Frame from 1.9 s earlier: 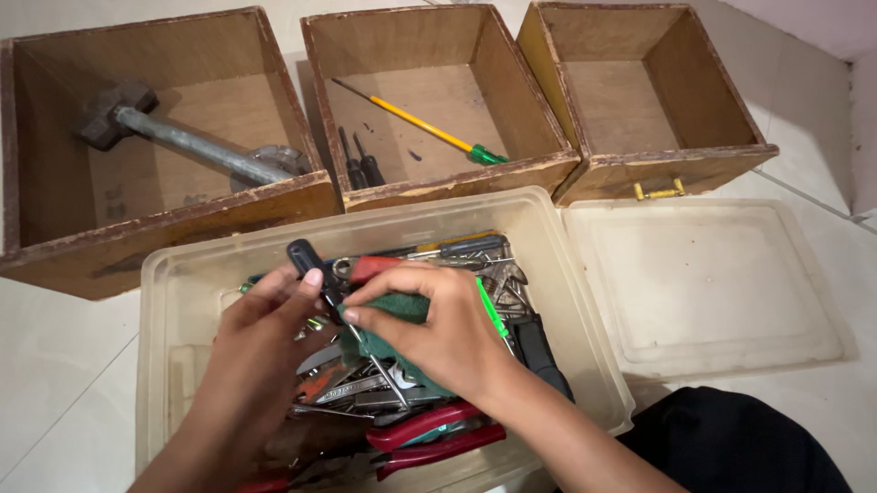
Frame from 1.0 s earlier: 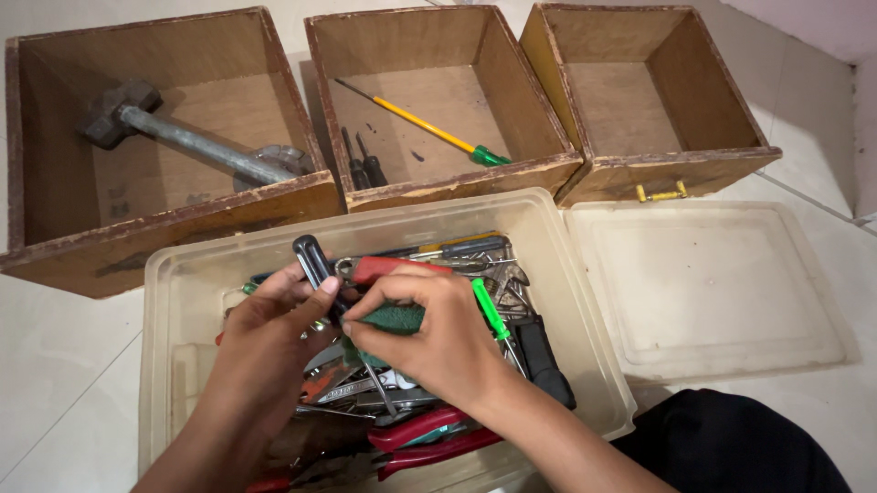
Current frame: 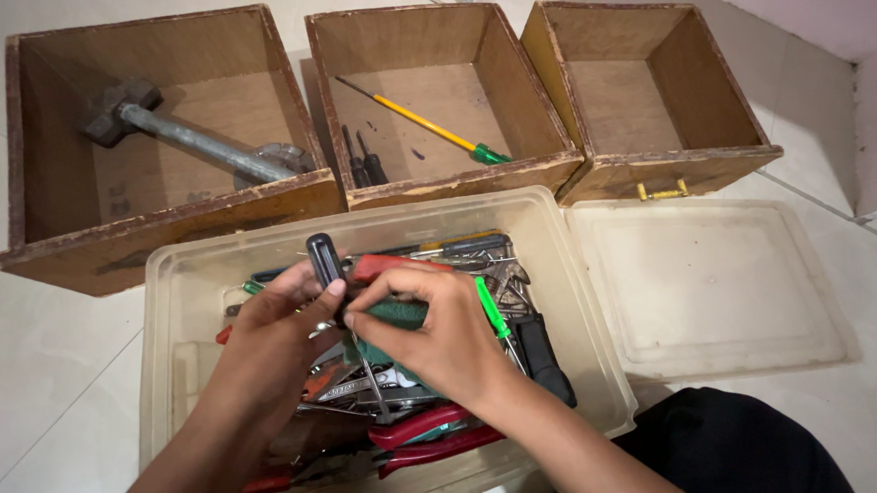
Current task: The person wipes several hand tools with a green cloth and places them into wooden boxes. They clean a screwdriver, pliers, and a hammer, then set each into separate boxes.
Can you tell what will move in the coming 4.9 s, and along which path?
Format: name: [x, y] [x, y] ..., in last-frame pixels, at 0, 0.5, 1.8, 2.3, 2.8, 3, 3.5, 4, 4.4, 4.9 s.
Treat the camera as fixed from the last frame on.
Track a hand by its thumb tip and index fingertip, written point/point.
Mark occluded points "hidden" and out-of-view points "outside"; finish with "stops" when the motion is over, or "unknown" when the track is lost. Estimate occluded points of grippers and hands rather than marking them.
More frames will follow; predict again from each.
left hand: [334, 285]/[346, 268] [340, 285]/[353, 270] [333, 286]/[350, 269] [323, 285]/[332, 275] [331, 283]/[348, 271] [332, 280]/[349, 268] [328, 278]/[347, 267] [329, 281]/[350, 267] [329, 280]/[364, 268] [328, 282]/[358, 272]
right hand: [354, 324]/[359, 305] [353, 324]/[361, 295] [354, 328]/[364, 307] [352, 325]/[360, 306] [348, 334]/[354, 304] [347, 331]/[355, 295] [346, 329]/[357, 288] [350, 315]/[361, 284] [348, 321]/[362, 291] [350, 323]/[365, 297]

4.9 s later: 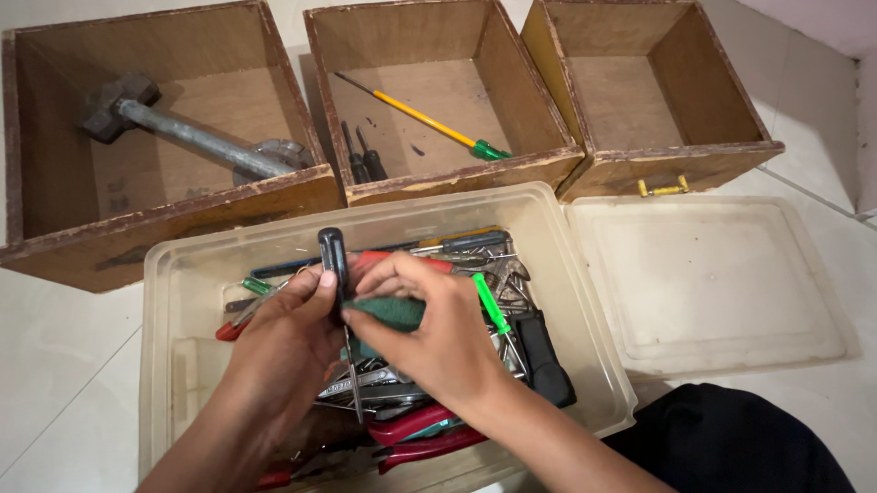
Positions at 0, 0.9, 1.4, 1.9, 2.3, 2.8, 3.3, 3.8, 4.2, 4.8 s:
black-handled screwdriver: [344, 318] [329, 328] [328, 330] [322, 332] [343, 336] [362, 285] [386, 153] [393, 100] hidden hidden
green cloth: [389, 315] [381, 331] [377, 334] [377, 346] [410, 359] stops
left hand: [328, 278]/[359, 268] [304, 272]/[346, 270] [305, 292]/[341, 284] [294, 277]/[349, 271] [347, 282]/[362, 290] [348, 276]/[352, 274] [340, 92]/[342, 94] [418, 88]/[408, 100] [416, 92]/[394, 140] [413, 76]/[416, 124]
right hand: [351, 319]/[365, 294] [340, 340]/[340, 321] [332, 348]/[338, 330] [331, 361]/[339, 347] [374, 305]/[360, 252] [408, 254]/[411, 228] [431, 192]/[435, 160] [403, 133]/[418, 117] [385, 156]/[403, 143] [394, 171]/[401, 149]

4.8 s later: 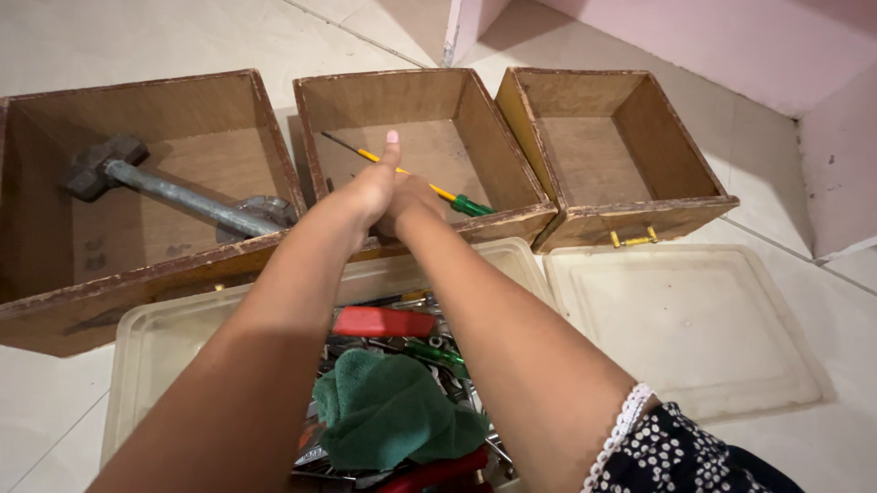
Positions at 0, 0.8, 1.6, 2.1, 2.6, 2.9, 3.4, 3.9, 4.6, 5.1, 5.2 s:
green cloth: [391, 411] [391, 411] [391, 411] [391, 411] [377, 421] [446, 347] [470, 302] [464, 301] [421, 330] [385, 360] [380, 360]
teal-handled cutting pliers: hidden hidden hidden hidden hidden [396, 420] [398, 420] [401, 422] [325, 345] [310, 356] [308, 361]
left hand: [393, 134]/[398, 175] [390, 129]/[380, 166] [387, 181]/[363, 168] [333, 390]/[333, 357] [303, 401]/[300, 377] [322, 402]/[315, 373] [357, 424]/[375, 380] [370, 409]/[358, 397] [271, 318]/[271, 325] [265, 329]/[266, 354] [324, 340]/[339, 361]
right hand: [377, 219]/[384, 198] [373, 220]/[376, 198] [387, 184]/[387, 168] [343, 412]/[353, 329] [405, 432]/[358, 374] [472, 332]/[437, 312] [500, 297]/[468, 264] [491, 301]/[457, 261] [428, 296]/[413, 277] [352, 364]/[358, 353] [352, 359]/[359, 352]

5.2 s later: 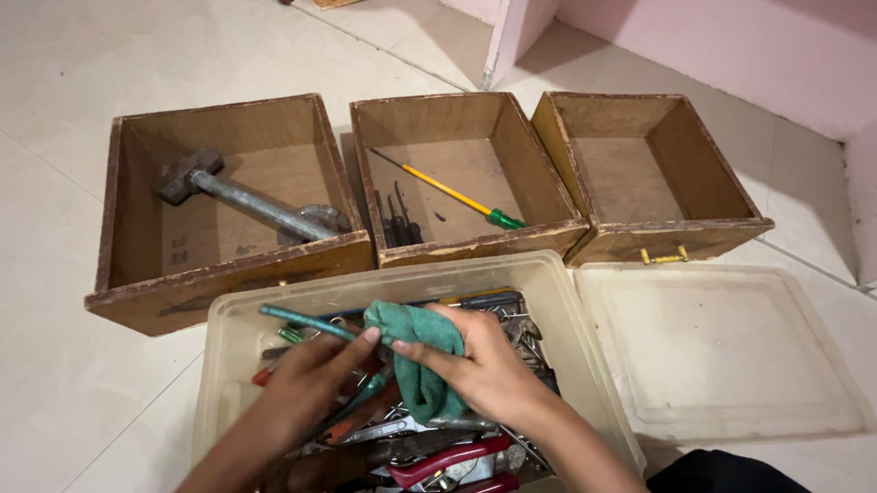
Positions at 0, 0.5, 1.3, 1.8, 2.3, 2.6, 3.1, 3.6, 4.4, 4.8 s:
green cloth: [425, 349] [439, 351] [459, 334] [427, 364] [421, 360] [428, 349] [421, 362] [421, 361] [439, 348] [415, 379]
teal-handled cutting pliers: [359, 349] [358, 341] [358, 341] [362, 342] [359, 340] [354, 336] [358, 340] [358, 337] [349, 328] [354, 335]
left hand: [373, 332]/[384, 352] [365, 317]/[378, 340] [367, 325]/[374, 303] [371, 332]/[378, 310] [372, 329]/[376, 295] [366, 331]/[365, 303] [372, 334]/[371, 307] [368, 324]/[369, 300] [346, 313]/[344, 289] [352, 324]/[349, 291]
right hand: [400, 348]/[404, 344] [440, 313]/[417, 302] [455, 294]/[443, 306] [401, 348]/[389, 319] [408, 323]/[401, 326] [435, 289]/[425, 297] [399, 344]/[401, 333] [419, 309]/[411, 305] [453, 275]/[450, 280] [399, 333]/[380, 332]

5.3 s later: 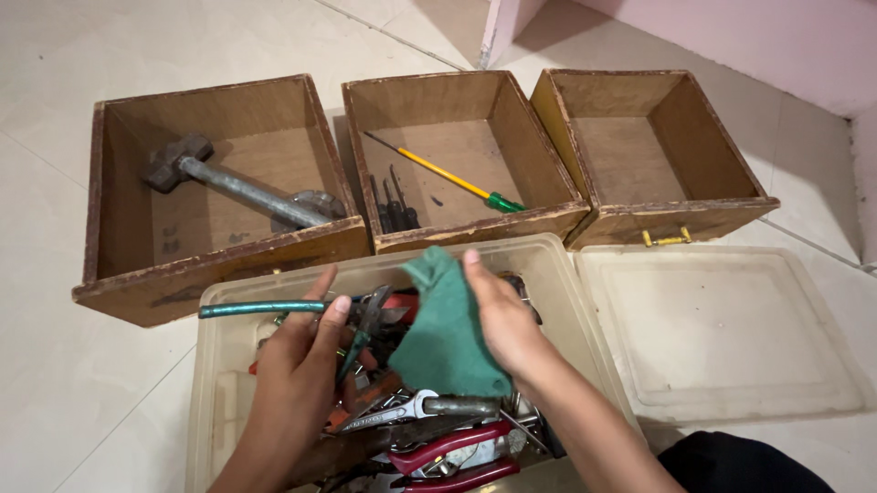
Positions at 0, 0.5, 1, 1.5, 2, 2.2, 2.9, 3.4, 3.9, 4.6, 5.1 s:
green cloth: [445, 333] [416, 377] [408, 330] [417, 335] [429, 335] [426, 358] [459, 347] [478, 312] [409, 343] [400, 337] [445, 372]
teal-handled cutting pliers: [345, 318] [351, 321] [342, 319] [347, 324] [348, 325] [349, 322] [390, 328] [369, 325] [375, 326] [371, 319] [379, 323]
left hand: [344, 297]/[332, 264] [352, 312]/[346, 275] [335, 298]/[337, 288] [343, 305]/[338, 283] [344, 305]/[340, 280] [342, 304]/[338, 274] [342, 348]/[321, 357] [367, 328]/[358, 341] [371, 331]/[376, 351] [356, 320]/[361, 344] [367, 325]/[363, 361]
right hand: [474, 256]/[429, 274] [392, 327]/[390, 299] [384, 338]/[375, 314] [397, 324]/[399, 307] [413, 310]/[418, 297] [422, 287]/[407, 284] [436, 294]/[426, 301] [503, 234]/[470, 258] [391, 315]/[401, 310] [380, 319]/[395, 312] [418, 290]/[399, 344]

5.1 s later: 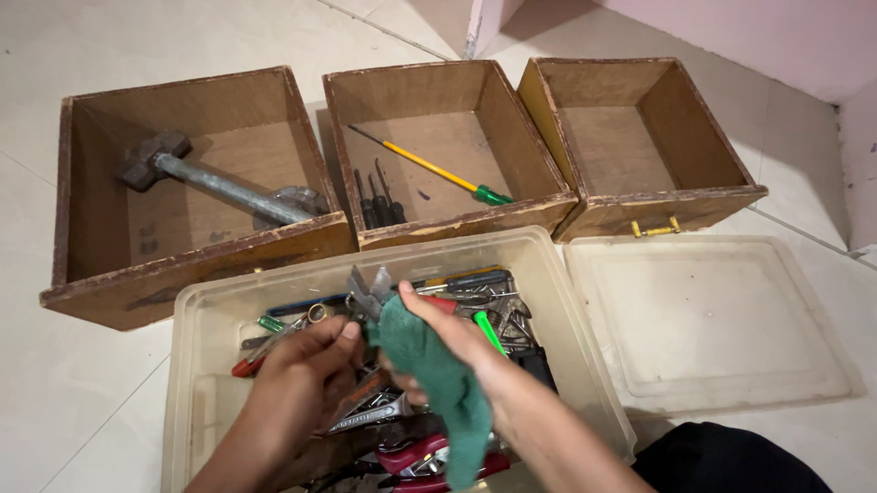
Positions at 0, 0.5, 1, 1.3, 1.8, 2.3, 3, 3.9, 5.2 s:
green cloth: [436, 370] [384, 344] [457, 369] [370, 359] [451, 382] [374, 364] [396, 390] [390, 386] [409, 395]
teal-handled cutting pliers: [367, 322] [356, 321] [364, 320] [337, 332] [351, 335] [337, 335] [339, 334] [332, 328] [317, 333]
left hand: [354, 324]/[351, 361] [347, 320]/[348, 353] [354, 324]/[361, 348] [332, 302]/[345, 344] [344, 313]/[356, 349] [329, 302]/[341, 350] [331, 299]/[344, 336] [314, 290]/[333, 329] [299, 293]/[320, 333]
right hand: [407, 288]/[389, 342] [369, 339]/[384, 302] [398, 297]/[386, 331] [351, 349]/[366, 302] [378, 313]/[365, 365] [360, 359]/[375, 323] [352, 344]/[360, 352] [353, 346]/[362, 342] [364, 347]/[375, 354]

